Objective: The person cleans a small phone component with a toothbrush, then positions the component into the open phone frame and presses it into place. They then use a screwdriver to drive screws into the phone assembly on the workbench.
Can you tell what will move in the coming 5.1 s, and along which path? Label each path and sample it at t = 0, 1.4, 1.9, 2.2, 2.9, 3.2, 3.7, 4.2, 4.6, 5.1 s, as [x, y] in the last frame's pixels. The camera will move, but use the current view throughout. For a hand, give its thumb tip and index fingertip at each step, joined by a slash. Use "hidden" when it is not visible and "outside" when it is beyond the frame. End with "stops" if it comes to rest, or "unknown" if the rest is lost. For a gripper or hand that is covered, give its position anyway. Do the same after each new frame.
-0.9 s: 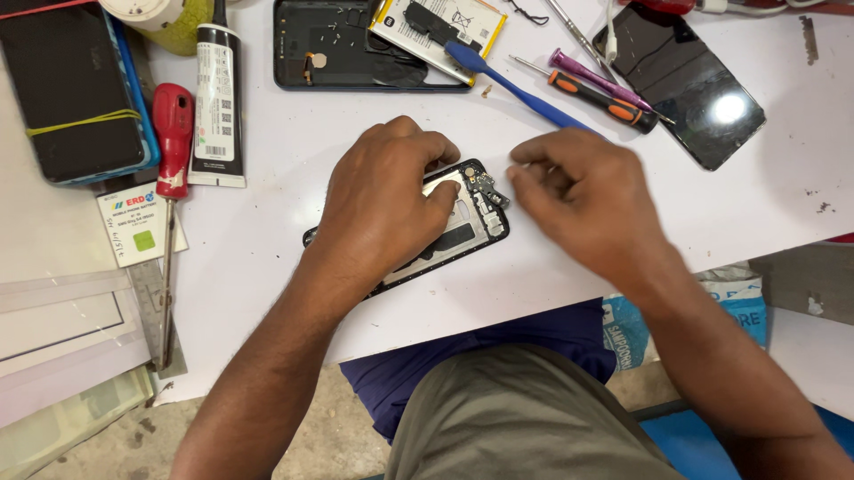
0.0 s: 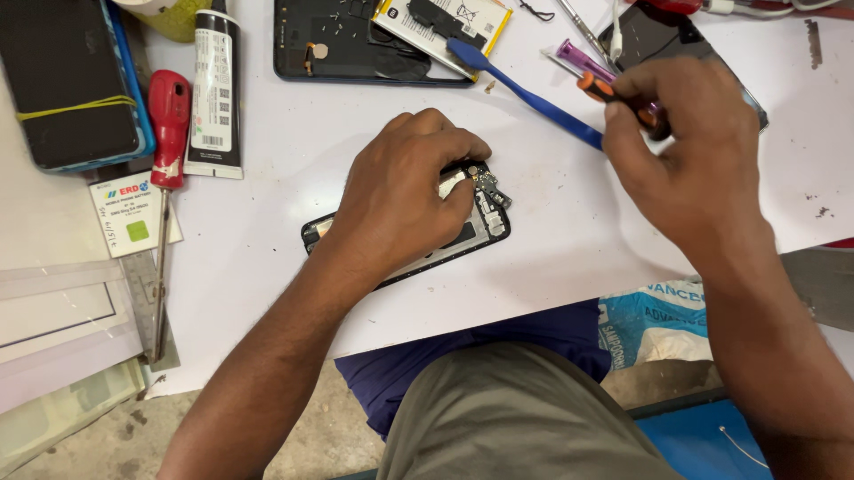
orange and black screwdriver: [614, 96] [570, 101] [564, 96] [552, 113] [566, 113] [567, 115] [571, 114] [576, 113] [557, 195] [534, 197]
left hand: [464, 184]/[479, 160] [461, 180]/[469, 162] [462, 182]/[468, 162] [460, 179]/[465, 159] [463, 180]/[466, 160] [460, 183]/[467, 161] [468, 175]/[468, 162] [470, 173]/[468, 164] [470, 170]/[464, 164] [469, 165]/[462, 163]
right hand: [614, 106]/[624, 92] [571, 94]/[551, 110] [545, 103]/[528, 118] [540, 118]/[528, 129] [554, 119]/[537, 123] [557, 113]/[536, 120] [556, 123]/[541, 124] [564, 118]/[546, 121] [522, 206]/[537, 187] [508, 203]/[519, 187]

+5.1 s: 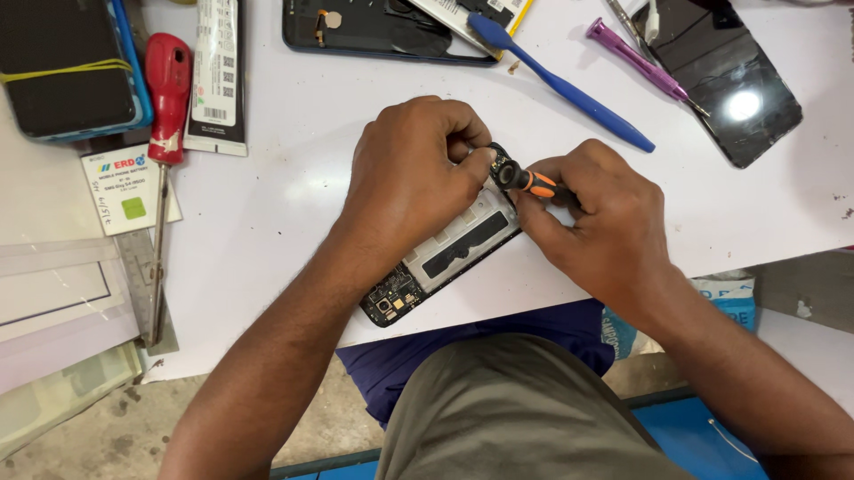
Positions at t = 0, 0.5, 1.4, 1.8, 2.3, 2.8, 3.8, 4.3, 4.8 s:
orange and black screwdriver: [551, 191] [546, 181] [561, 185] [581, 195] [530, 242] [524, 236] [587, 139] [563, 115] [606, 71]
open phone frame: [436, 237] [438, 235] [443, 237] [443, 242] [438, 238] [437, 239] [452, 233] [452, 233] [475, 223]
small black circuit board: hidden hidden [516, 184] [541, 161] [504, 181] [505, 178] [521, 177] [521, 177] [530, 168]
left hand: [485, 155]/[477, 152] [478, 160]/[479, 153] [489, 191]/[479, 153] [493, 170]/[477, 158] [486, 158]/[472, 162] [489, 157]/[471, 157] [519, 102]/[487, 105] [479, 56]/[455, 78] [509, 253]/[449, 147]
right hand: [523, 196]/[536, 179] [518, 194]/[542, 182] [542, 193]/[556, 184] [553, 193]/[560, 183] [509, 214]/[515, 197] [502, 213]/[510, 194] [584, 160]/[586, 122] [573, 140]/[578, 91] [623, 97]/[627, 41]

